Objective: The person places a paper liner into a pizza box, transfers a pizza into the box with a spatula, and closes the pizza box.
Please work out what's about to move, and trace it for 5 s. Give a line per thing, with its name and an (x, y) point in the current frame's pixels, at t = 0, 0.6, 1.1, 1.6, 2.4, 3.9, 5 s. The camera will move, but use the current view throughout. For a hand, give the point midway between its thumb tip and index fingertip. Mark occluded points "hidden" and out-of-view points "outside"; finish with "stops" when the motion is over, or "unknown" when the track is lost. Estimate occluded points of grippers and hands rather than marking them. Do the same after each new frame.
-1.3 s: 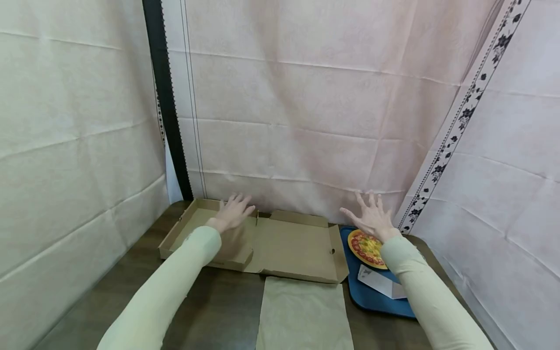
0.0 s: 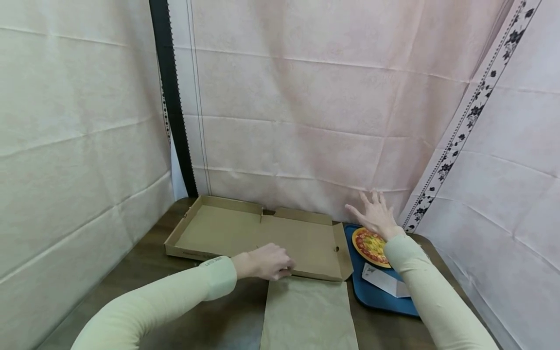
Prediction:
brown paper liner: (309, 315) (309, 315) (312, 318) (313, 318) (307, 320) (303, 319) (293, 309)
left hand: (284, 273) (285, 296) (284, 291) (284, 292) (286, 292) (288, 280) (279, 262)
right hand: (351, 199) (350, 200) (352, 210) (347, 246) (344, 252) (339, 250) (339, 252)

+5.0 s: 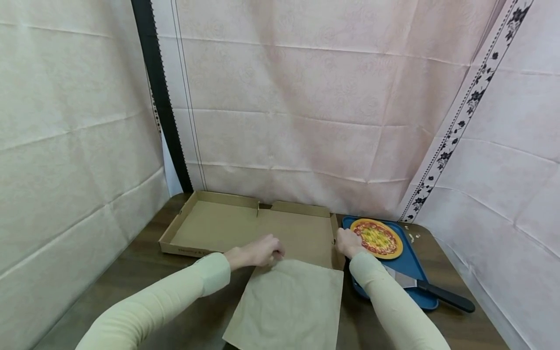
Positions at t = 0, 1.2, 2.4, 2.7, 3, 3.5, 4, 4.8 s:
brown paper liner: (290, 304) (289, 272) (287, 254) (287, 251) (286, 246) (284, 241) (281, 237) (275, 232)
cardboard pizza box: (256, 230) (256, 213) (259, 214) (259, 214) (258, 213) (230, 247) stops
left hand: (275, 257) (263, 234) (249, 226) (245, 225) (242, 225) (238, 223) (235, 220) (230, 218)

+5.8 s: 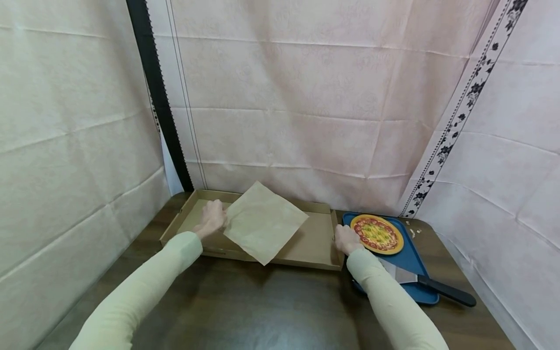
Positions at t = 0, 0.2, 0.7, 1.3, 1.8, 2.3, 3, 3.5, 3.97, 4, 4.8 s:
brown paper liner: (263, 222) (259, 221) (252, 217) (243, 218) (238, 215) (234, 214) (229, 214) (226, 215) (222, 214) stops
cardboard pizza box: (294, 241) (292, 242) (286, 239) (280, 238) (273, 236) (267, 234) (264, 234) (261, 234) stops
left hand: (220, 215) (215, 215) (207, 215) (199, 215) (195, 216) (191, 221) (187, 223) (185, 222) (182, 220) stops

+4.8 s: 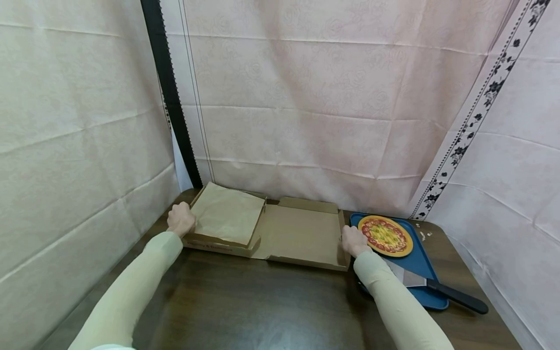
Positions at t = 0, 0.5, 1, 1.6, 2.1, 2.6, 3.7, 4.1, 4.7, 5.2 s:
left hand: (188, 219) (191, 220) (191, 219) (190, 219) (191, 221) (197, 219) (232, 220) (291, 231) (363, 254) (363, 265)
right hand: (342, 240) (342, 240) (342, 241) (342, 240) (342, 240) (341, 239) (345, 241) (352, 231) (372, 230) (397, 251)

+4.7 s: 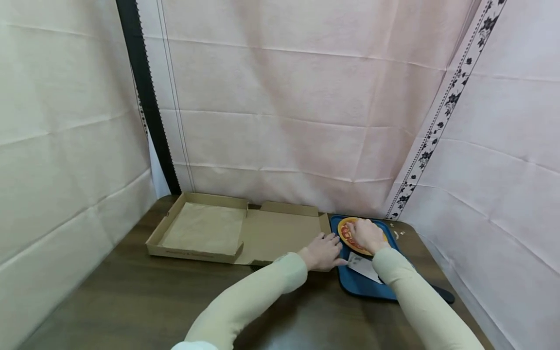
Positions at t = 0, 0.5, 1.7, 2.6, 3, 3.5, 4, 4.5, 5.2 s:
metal spatula with black handle: (376, 276) (376, 276) (402, 264) (412, 262) (410, 259) (408, 259) (402, 256) (398, 255) (394, 252)
left hand: (343, 254) (343, 265) (338, 273) stops
right hand: (351, 231) (374, 250) (424, 276) (437, 281) (432, 279) (423, 281) (412, 279) (407, 277) (398, 272)

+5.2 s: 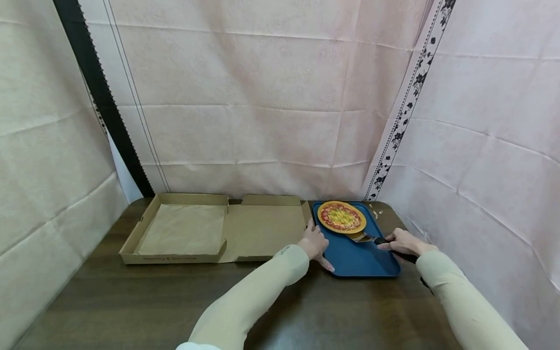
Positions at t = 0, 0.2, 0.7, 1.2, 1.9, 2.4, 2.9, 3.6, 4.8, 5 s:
small pizza: (341, 217) (341, 216) (342, 218) (342, 217) (342, 217) (341, 217) (341, 217) (341, 209) (333, 208) (332, 208)
metal spatula with black handle: (375, 240) (374, 240) (371, 238) (368, 238) (366, 236) (363, 236) (363, 238) (365, 232) (356, 231) (356, 230)
left hand: (326, 257) (326, 257) (327, 256) (327, 257) (328, 257) (328, 258) (328, 257) (328, 257) (159, 233) (152, 238)
right hand: (379, 250) (377, 250) (374, 249) (372, 248) (369, 246) (366, 246) (367, 248) (368, 243) (360, 242) (359, 240)

